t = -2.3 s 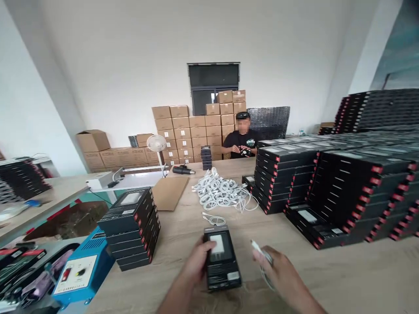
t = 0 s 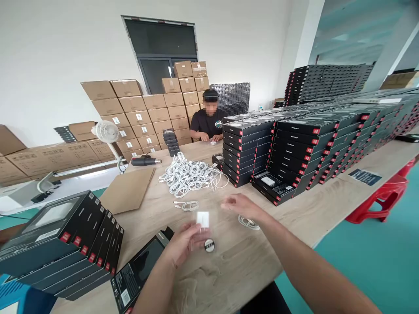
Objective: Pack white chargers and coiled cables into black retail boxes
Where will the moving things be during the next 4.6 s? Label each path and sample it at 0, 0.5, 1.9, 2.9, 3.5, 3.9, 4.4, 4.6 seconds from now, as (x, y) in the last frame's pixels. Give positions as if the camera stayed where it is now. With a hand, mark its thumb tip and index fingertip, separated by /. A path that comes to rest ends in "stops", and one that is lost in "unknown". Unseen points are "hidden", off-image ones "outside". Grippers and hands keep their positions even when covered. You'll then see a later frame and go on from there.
white charger in clear tray: (204, 230) (198, 219) (196, 223) (194, 226) (192, 225) (193, 227) (191, 228) (190, 229)
coiled white cable: (248, 222) (219, 218) (204, 234) (202, 235) (199, 233) (201, 238) (202, 242) (200, 241)
left hand: (203, 224)/(204, 223) (197, 219)/(195, 214) (203, 228)/(187, 212) (202, 229)/(187, 213) (196, 227)/(192, 215) (199, 231)/(196, 217) (200, 234)/(199, 222) (197, 235)/(197, 219)
right hand: (222, 210)/(226, 210) (219, 209)/(224, 211) (207, 232)/(208, 221) (211, 221)/(212, 225) (205, 215)/(210, 213) (205, 214)/(202, 214) (203, 218)/(203, 221) (202, 219)/(198, 220)

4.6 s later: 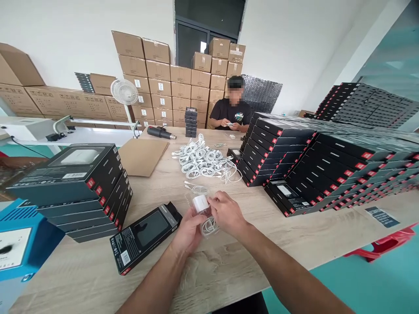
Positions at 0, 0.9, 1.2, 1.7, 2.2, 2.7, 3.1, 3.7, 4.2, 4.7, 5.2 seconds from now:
black retail box: (145, 236) (145, 236) (145, 236) (145, 236) (145, 236) (145, 236) (159, 231) (164, 215) (185, 216) (194, 225) (200, 211)
white charger in clear tray: (204, 211) (203, 213) (204, 212) (204, 214) (204, 214) (225, 231) (211, 196) (211, 198) (216, 198) (222, 194) (209, 175)
coiled white cable: (209, 225) (207, 227) (210, 226) (209, 227) (209, 227) (224, 248) (199, 200) (198, 204) (205, 207) (213, 207) (203, 189)
left hand: (211, 219)/(211, 203) (207, 221)/(208, 202) (207, 220)/(208, 201) (208, 221)/(209, 204) (203, 222)/(208, 200) (210, 229)/(209, 208) (174, 231)/(176, 202) (182, 223)/(184, 190) (190, 229)/(197, 192) (201, 230)/(205, 192) (210, 209)/(183, 178)
right hand: (213, 204)/(208, 204) (220, 220)/(208, 198) (219, 213)/(208, 199) (218, 215)/(208, 200) (219, 208)/(216, 193) (232, 207)/(226, 199) (227, 197)/(229, 191) (228, 200)/(229, 190) (243, 198)/(235, 187) (222, 219)/(213, 202) (218, 190)/(208, 185)

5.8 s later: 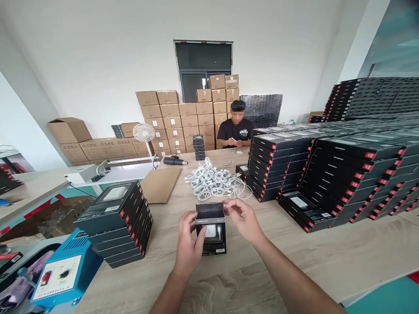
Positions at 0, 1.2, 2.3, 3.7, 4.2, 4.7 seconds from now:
black retail box: (211, 232) (212, 235) (211, 233) (104, 196) stops
left hand: (202, 226)/(197, 214) (199, 222)/(206, 222) (210, 269)/(207, 231) (108, 202)/(101, 191) unknown
right hand: (226, 207)/(224, 209) (221, 221)/(217, 224) (225, 208)/(224, 206) (219, 236)/(218, 242) (217, 232)/(214, 237) unknown

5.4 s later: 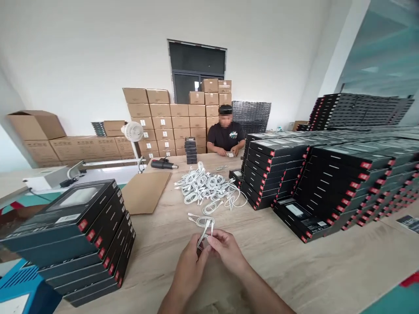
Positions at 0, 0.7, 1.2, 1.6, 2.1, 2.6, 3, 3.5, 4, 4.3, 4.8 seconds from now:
coiled white cable: (204, 236) (214, 235) (213, 237) (209, 237) (204, 238) (201, 243) (198, 245) (206, 248) (200, 245) (197, 242) (210, 242)
left hand: (209, 242)/(209, 239) (209, 238)/(212, 253) (207, 237)/(206, 253) (205, 236)/(202, 253) (198, 232)/(196, 251) (200, 234)/(203, 255) (201, 237)/(203, 254) (214, 252)/(207, 254) (210, 247)/(203, 248) (205, 241)/(202, 243) (216, 246)/(214, 244)
right hand: (209, 234)/(205, 236) (223, 219)/(216, 228) (224, 224)/(219, 217) (219, 226)/(219, 236) (214, 238)/(210, 247) (209, 243)/(204, 247) (207, 255)/(202, 259) (221, 242)/(216, 241) (206, 237)/(207, 244) (207, 236)/(207, 237) (211, 230)/(209, 225)

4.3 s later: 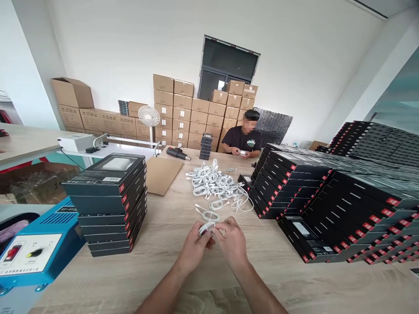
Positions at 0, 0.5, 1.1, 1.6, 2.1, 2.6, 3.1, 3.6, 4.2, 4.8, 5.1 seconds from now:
coiled white cable: (208, 229) (220, 232) (311, 253) outside (268, 241) (278, 259) (278, 259) (278, 259) (278, 259) (278, 259) (266, 257)
black retail box: (306, 235) (306, 235) (304, 230) (244, 253) (199, 273) (204, 256) (197, 264) (206, 260) (189, 249) (158, 256) (158, 256)
white charger in clear tray: hidden hidden (301, 223) (240, 245) hidden hidden hidden hidden (219, 241) (233, 255) (220, 243)
left hand: (215, 230)/(210, 232) (225, 237)/(221, 236) (225, 240)/(220, 245) (242, 238)/(234, 232) (216, 260)/(205, 232) (212, 271)/(225, 231) (213, 280)/(221, 241) (213, 284)/(221, 239) (202, 256)/(205, 223) (234, 246)/(229, 244) (221, 238)/(213, 240)
right hand: (216, 227)/(215, 228) (222, 222)/(218, 218) (317, 256)/(318, 246) (247, 297)/(247, 280) (258, 240)/(261, 226) (226, 255)/(221, 242) (224, 266)/(218, 249) (224, 257)/(219, 250) (226, 242)/(232, 241) (253, 227)/(253, 235) (259, 259)/(261, 247)

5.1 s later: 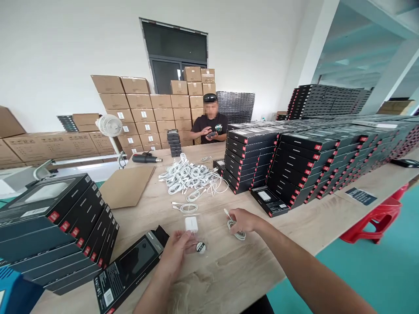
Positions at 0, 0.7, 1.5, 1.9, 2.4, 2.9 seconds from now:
coiled white cable: (236, 229) (205, 242) (200, 245) (194, 223) (188, 229) (191, 228)
white charger in clear tray: (194, 234) (194, 231) (195, 227) (188, 212) (188, 217) (188, 216)
left hand: (193, 229)/(188, 234) (199, 235)/(191, 234) (200, 235)/(192, 229) (197, 223)/(191, 218) (196, 226)/(191, 222) (191, 224)/(191, 213)
right hand: (234, 233)/(234, 222) (206, 234)/(205, 230) (201, 236)/(204, 226) (207, 212)/(207, 209) (200, 240)/(191, 242) (206, 214)/(209, 215)

